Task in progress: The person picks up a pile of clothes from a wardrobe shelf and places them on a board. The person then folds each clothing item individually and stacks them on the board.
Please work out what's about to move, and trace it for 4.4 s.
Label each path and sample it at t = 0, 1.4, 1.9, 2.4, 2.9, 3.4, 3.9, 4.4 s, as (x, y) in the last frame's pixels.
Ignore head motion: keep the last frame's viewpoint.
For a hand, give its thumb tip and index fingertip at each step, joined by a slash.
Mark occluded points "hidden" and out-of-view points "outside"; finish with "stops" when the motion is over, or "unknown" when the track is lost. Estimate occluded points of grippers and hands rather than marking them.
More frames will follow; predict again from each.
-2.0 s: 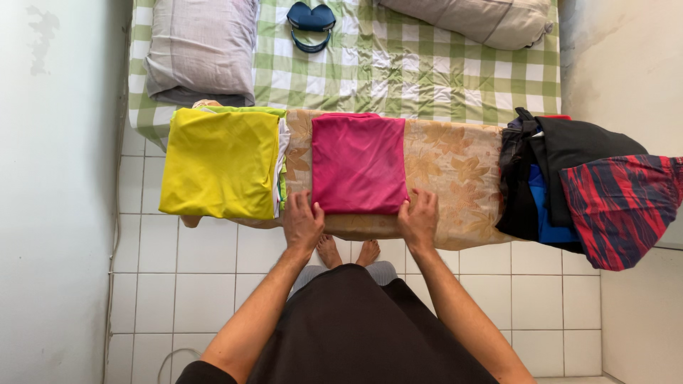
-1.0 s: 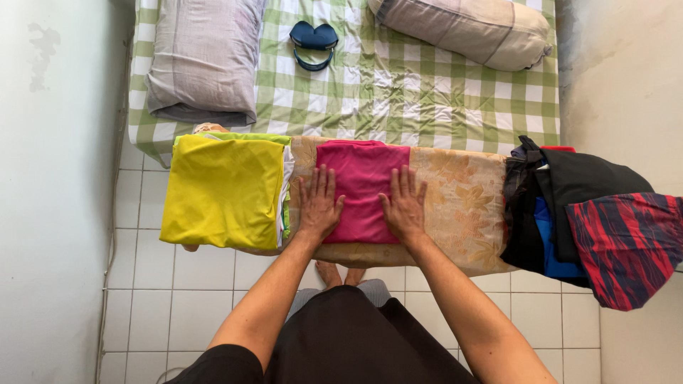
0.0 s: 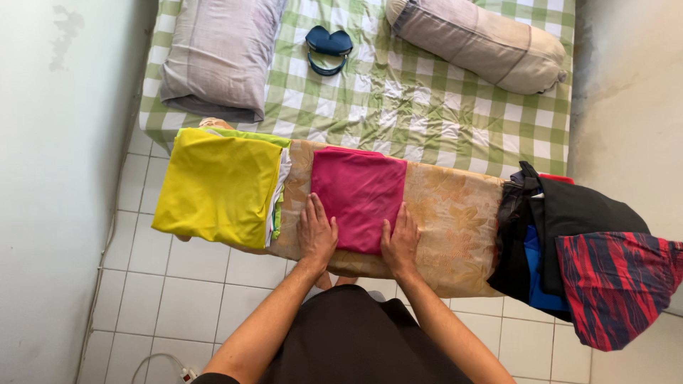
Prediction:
pink folded shirt: (357, 198) (359, 200) (268, 174) (224, 169) (211, 175) (200, 175) stops
left hand: (333, 219)/(312, 193) (326, 196)/(336, 183) (232, 163)/(247, 146) (195, 173)/(199, 157) (185, 174)/(177, 158) (218, 195)/(211, 167) (220, 192)/(208, 162) (304, 203)/(301, 170)
right hand: (384, 220)/(401, 202) (395, 210)/(381, 199) (308, 177)/(304, 163) (259, 178)/(268, 153) (249, 182)/(268, 156) (223, 193)/(228, 165) (249, 194)/(265, 168) (346, 209)/(359, 190)

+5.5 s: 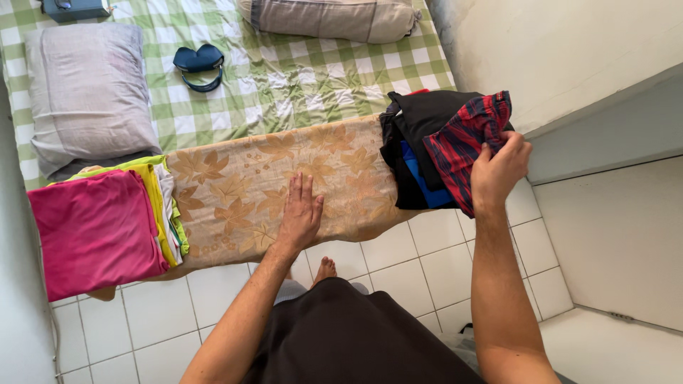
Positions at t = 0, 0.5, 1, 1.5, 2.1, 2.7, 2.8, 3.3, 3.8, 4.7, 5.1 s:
red and navy patterned shorts: (466, 146) (420, 149) (339, 164) (350, 170) stops
black folded garment: (430, 119) (430, 119) (430, 119) (430, 119) (430, 119) (445, 142) (445, 142) (441, 146) (441, 141) (450, 143) (439, 160)
left hand: (320, 199)/(309, 177) (329, 195)/(322, 177) (304, 187)/(302, 175) (311, 190)/(308, 178) (371, 188)/(370, 185) (420, 176)/(408, 183) (419, 181)/(410, 190) (418, 181)/(410, 190) (420, 168)/(420, 172) (423, 172)/(433, 164) (397, 194)/(401, 180)
right hand: (485, 146)/(503, 137) (438, 159)/(450, 145) (356, 160)/(355, 147) (369, 160)/(370, 148) (467, 158)/(470, 148) (483, 148)/(492, 135) (494, 144)/(507, 133) (493, 145)/(495, 150) (496, 146)/(501, 147) (500, 150)/(474, 135) (501, 147)/(465, 133)

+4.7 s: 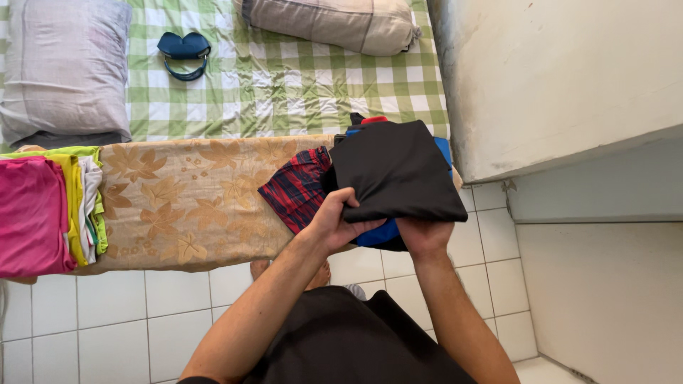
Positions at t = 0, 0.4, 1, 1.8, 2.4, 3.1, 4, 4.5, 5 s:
black folded garment: (397, 174) (381, 190) (288, 194) (70, 222) (35, 211) (42, 211) outside stops
left hand: (357, 201)/(372, 193) (330, 220)/(340, 205) (221, 198)/(255, 193) (21, 220)/(59, 214) outside/(17, 203) (6, 196)/(4, 199) (27, 202)/outside (98, 176)/(81, 147) (248, 186)/(250, 177)
right hand: (447, 189)/(424, 169) (444, 187)/(412, 166) (346, 182)/(319, 159) (143, 188)/(142, 187) (86, 195)/(87, 181) (80, 203)/(96, 188) (78, 213)/(80, 187) (155, 178)/(160, 158) (287, 179)/(286, 168)

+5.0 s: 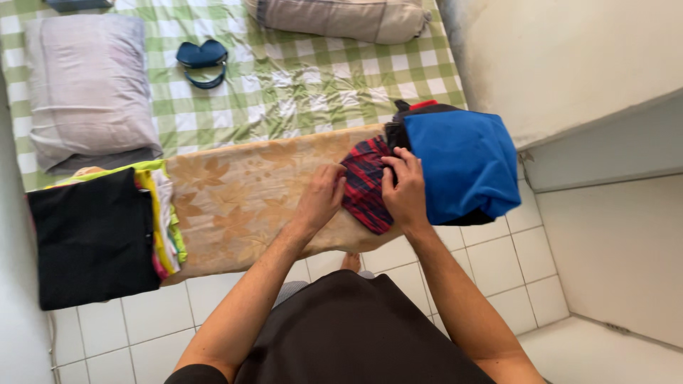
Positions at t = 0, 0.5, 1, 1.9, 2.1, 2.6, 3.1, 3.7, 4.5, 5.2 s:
blue two-tone garment: (462, 165) (455, 165) (461, 163) (461, 159) (464, 151) (416, 172) (321, 198) (270, 199) (267, 209) (271, 209)
left hand: (343, 180)/(342, 172) (433, 196)/(421, 196) (423, 202)/(418, 201) (432, 189)/(435, 186) (410, 174)/(425, 169) (370, 178)/(381, 171) (316, 197)/(334, 198) (244, 211)/(267, 195) (209, 242)/(216, 219) (253, 249)/(246, 252)
right hand: (387, 169)/(385, 159) (517, 169)/(527, 164) (531, 170)/(527, 173) (460, 193)/(450, 163) (470, 175)/(458, 149) (420, 159)/(413, 135) (318, 182)/(309, 170) (301, 169)/(292, 167) (343, 173)/(347, 161) (347, 211)/(372, 165)

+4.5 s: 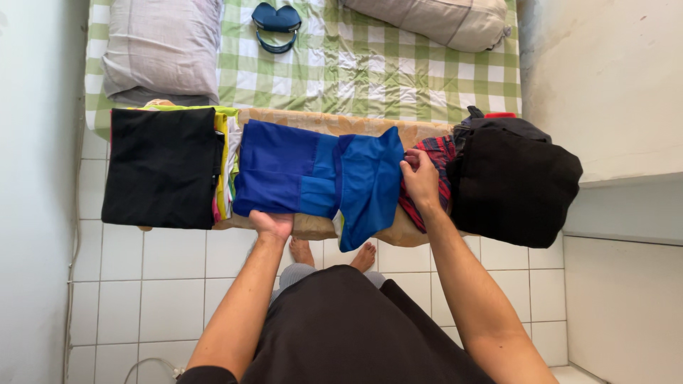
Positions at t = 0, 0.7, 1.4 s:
red and navy patterned shorts: (432, 171) (435, 172) (492, 143)
left hand: (258, 195)/(268, 176) (296, 213)/(288, 214) (376, 190)/(373, 180)
right hand: (403, 161)/(409, 151) (394, 200)/(431, 161) (485, 171)/(511, 130)

